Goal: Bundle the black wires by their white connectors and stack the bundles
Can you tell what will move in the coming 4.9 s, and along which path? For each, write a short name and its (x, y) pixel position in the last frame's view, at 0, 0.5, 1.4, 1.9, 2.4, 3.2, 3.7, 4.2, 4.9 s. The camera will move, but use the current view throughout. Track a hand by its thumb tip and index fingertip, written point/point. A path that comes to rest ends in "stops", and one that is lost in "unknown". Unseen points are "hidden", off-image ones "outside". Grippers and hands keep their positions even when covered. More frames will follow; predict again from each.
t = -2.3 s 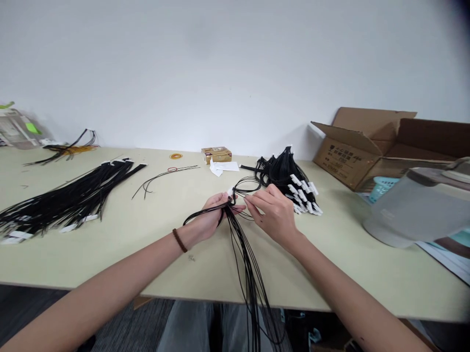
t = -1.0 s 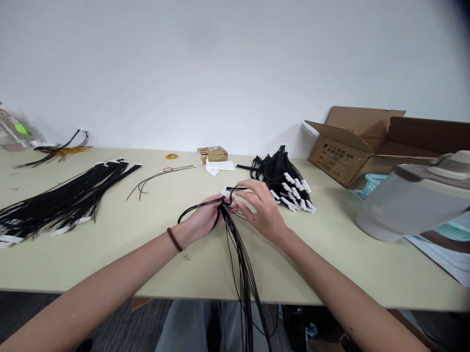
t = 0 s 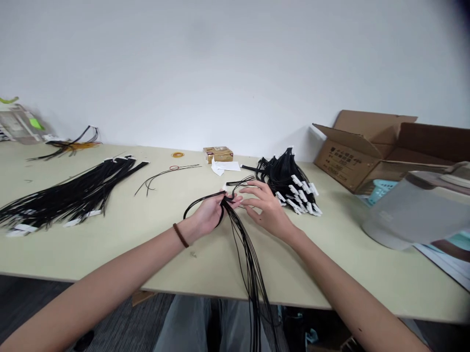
left hand: (230, 196)/(233, 194) (234, 203)/(234, 199) (233, 196)/(236, 197) (229, 191)/(234, 193) (229, 186)/(234, 192) stops
right hand: (247, 205)/(237, 205) (237, 215)/(229, 212) (285, 176)/(278, 175) (253, 197)/(256, 205) (253, 200)/(254, 207) (253, 201)/(254, 210) (255, 200)/(255, 211) (255, 201)/(255, 211) (252, 203)/(252, 212)

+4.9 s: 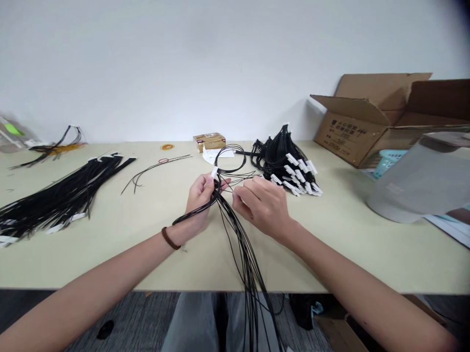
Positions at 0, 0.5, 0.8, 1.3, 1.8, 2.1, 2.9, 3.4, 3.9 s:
black wire bundle with white connectors: (220, 198) (223, 201) (228, 204) (228, 205) (223, 200) (224, 202) stops
left hand: (218, 175)/(219, 183) (222, 179)/(225, 184) (225, 184)/(229, 192) (229, 185)/(230, 193) (227, 186)/(233, 190) (227, 190)/(233, 192) (225, 187)/(229, 184) stops
right hand: (240, 191)/(241, 201) (236, 188)/(238, 190) (237, 190)/(235, 197) (239, 189)/(237, 198) (258, 172)/(255, 173) (272, 161)/(263, 162) (234, 199)/(226, 203) (232, 197)/(225, 198) (232, 196)/(227, 198)

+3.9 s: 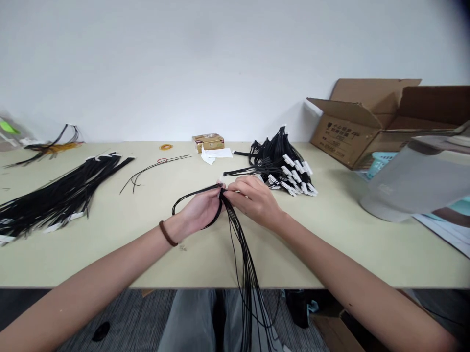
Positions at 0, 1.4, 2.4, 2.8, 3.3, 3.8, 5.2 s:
black wire bundle with white connectors: (225, 200) (217, 195) (217, 196) (217, 196) (220, 197) (225, 203) (223, 201)
left hand: (225, 188)/(227, 186) (216, 182)/(218, 183) (217, 180)/(223, 183) (219, 179)/(225, 182) (222, 179)/(226, 184) (229, 187)/(228, 193) (224, 189)/(225, 188)
right hand: (230, 196)/(225, 198) (311, 139)/(299, 145) (238, 186)/(236, 187) (242, 182)/(239, 184) (238, 186)/(239, 189) (236, 189)/(235, 196) (229, 198)/(223, 198)

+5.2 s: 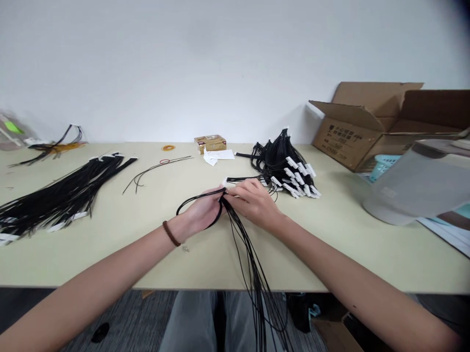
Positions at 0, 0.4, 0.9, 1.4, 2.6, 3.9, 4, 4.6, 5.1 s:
right hand: (232, 199)/(226, 200) (232, 198)/(229, 200) (231, 199)/(228, 200) (234, 199)/(229, 203) (233, 200)/(229, 202) (234, 194)/(226, 194) (242, 183)/(234, 181) (278, 157)/(270, 154) (241, 187)/(244, 195)

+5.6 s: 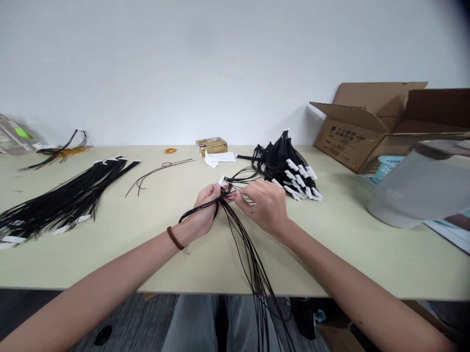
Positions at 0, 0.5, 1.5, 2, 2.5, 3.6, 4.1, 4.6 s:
left hand: (226, 182)/(230, 188) (228, 183)/(228, 191) (232, 188)/(229, 197) (233, 189)/(228, 199) (227, 187)/(234, 191) (229, 191)/(231, 188) (229, 191)/(231, 191) (231, 195)/(235, 192)
right hand: (241, 191)/(245, 201) (240, 192)/(242, 201) (238, 193)/(236, 200) (238, 193)/(238, 200) (261, 182)/(247, 173) (236, 199)/(231, 201) stops

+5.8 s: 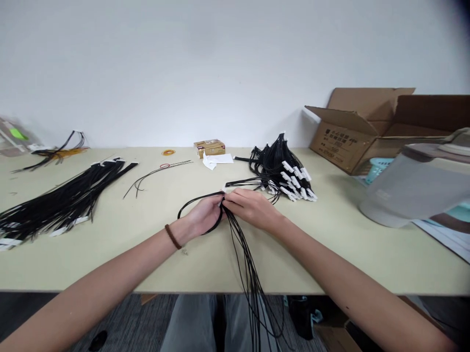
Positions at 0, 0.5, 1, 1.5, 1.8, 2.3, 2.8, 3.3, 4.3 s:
left hand: (226, 197)/(233, 192) (221, 191)/(225, 187) (223, 192)/(226, 191) stops
right hand: (228, 205)/(228, 208) (253, 176)/(247, 181) (272, 166)/(266, 162) (240, 193)/(239, 196) stops

